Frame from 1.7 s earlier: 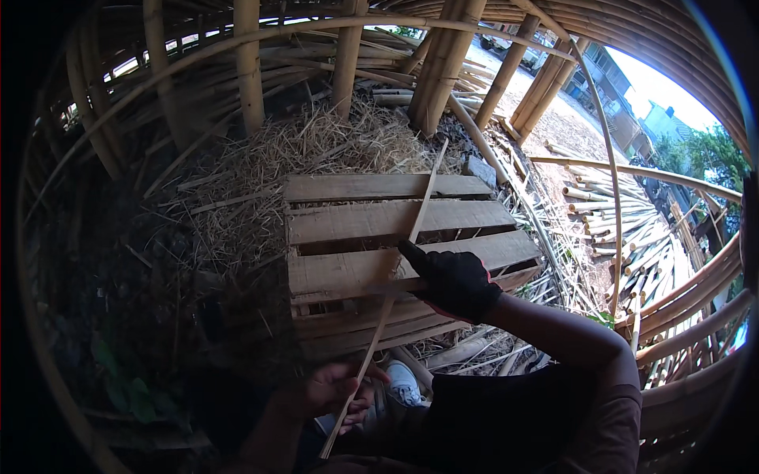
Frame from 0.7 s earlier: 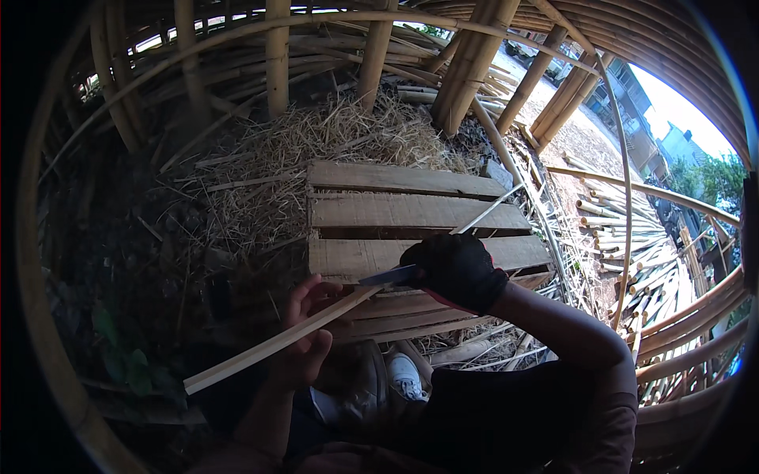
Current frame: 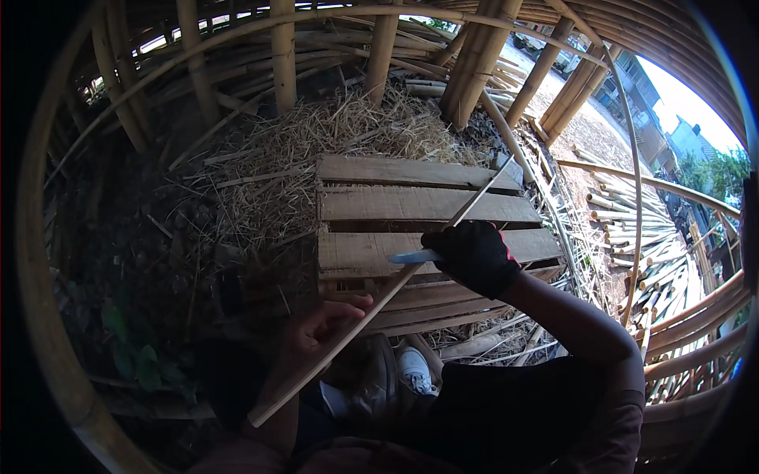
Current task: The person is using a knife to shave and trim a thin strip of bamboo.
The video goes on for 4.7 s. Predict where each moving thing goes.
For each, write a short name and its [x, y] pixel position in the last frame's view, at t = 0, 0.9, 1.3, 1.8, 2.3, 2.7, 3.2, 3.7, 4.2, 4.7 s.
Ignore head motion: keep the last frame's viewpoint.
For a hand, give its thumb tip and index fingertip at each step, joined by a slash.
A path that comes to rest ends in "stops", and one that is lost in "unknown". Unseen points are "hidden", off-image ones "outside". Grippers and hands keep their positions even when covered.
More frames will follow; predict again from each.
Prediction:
thin bamboo strip: [417, 263] [407, 234] [379, 203] [413, 209] [437, 245] [423, 247] [422, 238] [417, 230] [420, 227] [428, 230]
small knife: [417, 256] [458, 217] [452, 223] [435, 252] [406, 278] [406, 250] [376, 305] [379, 316] [385, 298] [418, 236]
left hand: [343, 338]/[348, 305] [390, 353]/[387, 346] [377, 343]/[369, 322] [357, 315]/[385, 330] [375, 322]/[404, 347] [359, 325]/[367, 348] [354, 323]/[353, 344] [362, 327]/[362, 356] [365, 320]/[369, 343] [361, 318]/[359, 338]
right hand: [439, 254]/[431, 238] [462, 231]/[468, 229] [456, 240]/[464, 235] [435, 256]/[436, 224] [437, 269]/[431, 258] [426, 259]/[426, 243] [401, 313]/[392, 302] [405, 315]/[403, 306] [416, 284]/[412, 277] [439, 247]/[444, 243]

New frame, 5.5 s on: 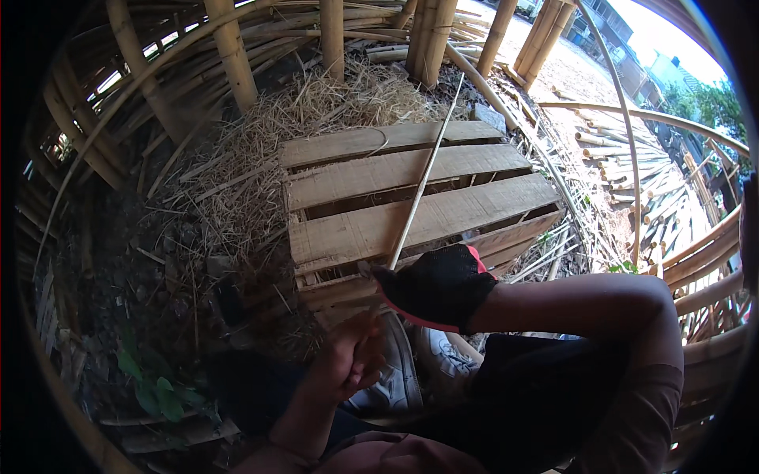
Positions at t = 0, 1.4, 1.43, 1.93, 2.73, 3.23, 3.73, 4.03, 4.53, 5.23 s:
thin bamboo strip: [415, 206] [393, 204] [391, 201] [404, 191] [408, 187] [371, 175] [389, 180] [389, 191] [413, 196] [409, 194]
small knife: [377, 282] [419, 194] [421, 195] [366, 264] [352, 285] [363, 252] [397, 189] [375, 271] [401, 235] [390, 265]
left hand: [361, 308]/[373, 328] [354, 315]/[357, 333] [349, 316]/[351, 333] [338, 315]/[338, 325] [336, 308]/[335, 316] [335, 301]/[338, 312] [352, 295]/[352, 307] [352, 298]/[357, 315] [369, 302]/[373, 326] [372, 300]/[376, 324]
right hand: [390, 275]/[398, 276] [433, 192]/[466, 214] [426, 195]/[464, 215] [385, 272]/[404, 271] [391, 270]/[403, 262] [387, 257]/[400, 245] [409, 193]/[427, 187] [390, 250]/[406, 235] [418, 237]/[435, 229] [415, 250]/[433, 238]

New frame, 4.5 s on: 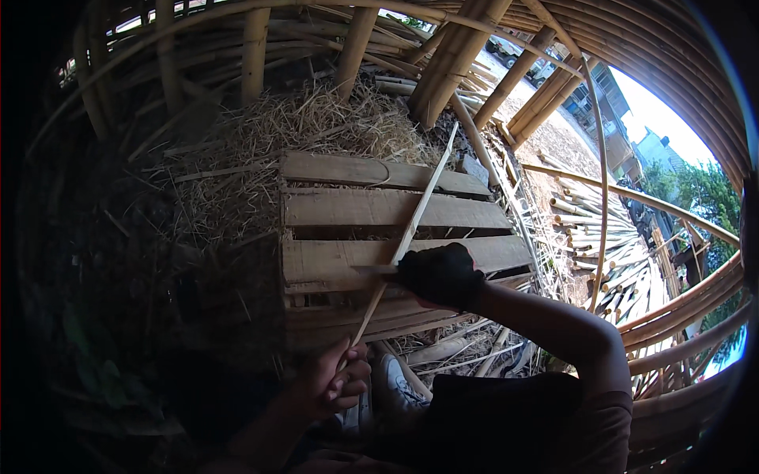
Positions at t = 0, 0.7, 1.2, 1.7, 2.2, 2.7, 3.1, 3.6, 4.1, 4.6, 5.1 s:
thin bamboo strip: [408, 237] [404, 234] [419, 239] [388, 242] [387, 237] [383, 246] [377, 230] [370, 215] [372, 194] [382, 217] [383, 242]
small knife: [382, 270] [366, 297] [439, 225] [377, 282] [362, 294] [351, 296] [336, 271] [341, 239] [341, 214] [346, 255] [351, 294]
left hand: [345, 330]/[349, 355] [349, 329]/[351, 353] [351, 328]/[360, 348] [349, 316]/[363, 332] [303, 256]/[305, 241] [296, 252]/[298, 237] [292, 227]/[293, 218] [288, 193]/[291, 191] [285, 176]/[289, 177] [291, 227]/[296, 220] [190, 246]/[182, 244]
right hand: [399, 275]/[414, 270] [395, 287]/[411, 279] [448, 224]/[462, 225] [392, 292]/[388, 248] [389, 312]/[378, 275] [371, 309]/[378, 277] [356, 289]/[369, 256] [354, 263]/[365, 231] [353, 240]/[360, 210] [361, 269]/[373, 245] [370, 300]/[384, 277]

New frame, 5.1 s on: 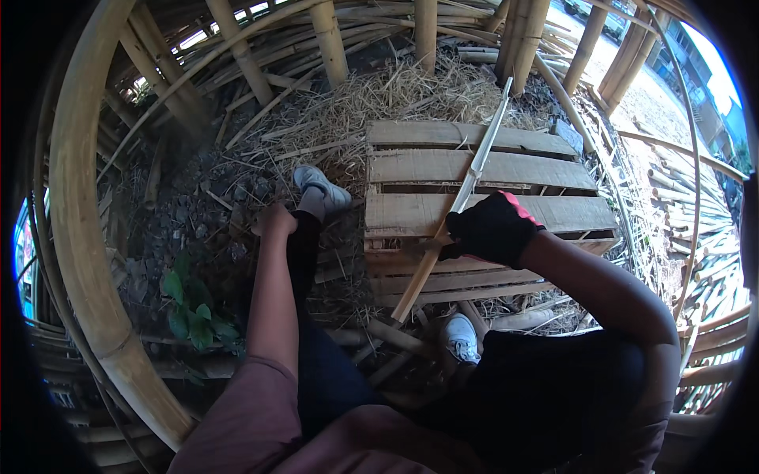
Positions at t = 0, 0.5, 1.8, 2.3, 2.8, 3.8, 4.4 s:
thin bamboo strip: [463, 197] [464, 202] [458, 163] [460, 166] [458, 169] [472, 186] [507, 207]
small knife: [432, 245] [442, 239] hidden [510, 178] [510, 180] hidden [471, 231]
left hand: [292, 210]/[285, 210] [403, 197]/[394, 177] [457, 191]/[444, 170] [446, 210]/[436, 183] [445, 213]/[435, 185] [445, 247]/[459, 248] [463, 259]/[480, 270]
right hand: [448, 251]/[464, 231] [451, 253]/[462, 223] [517, 167]/[532, 175] [513, 187]/[524, 194] [512, 189]/[523, 193] [505, 217]/[502, 208] [487, 241]/[489, 217]

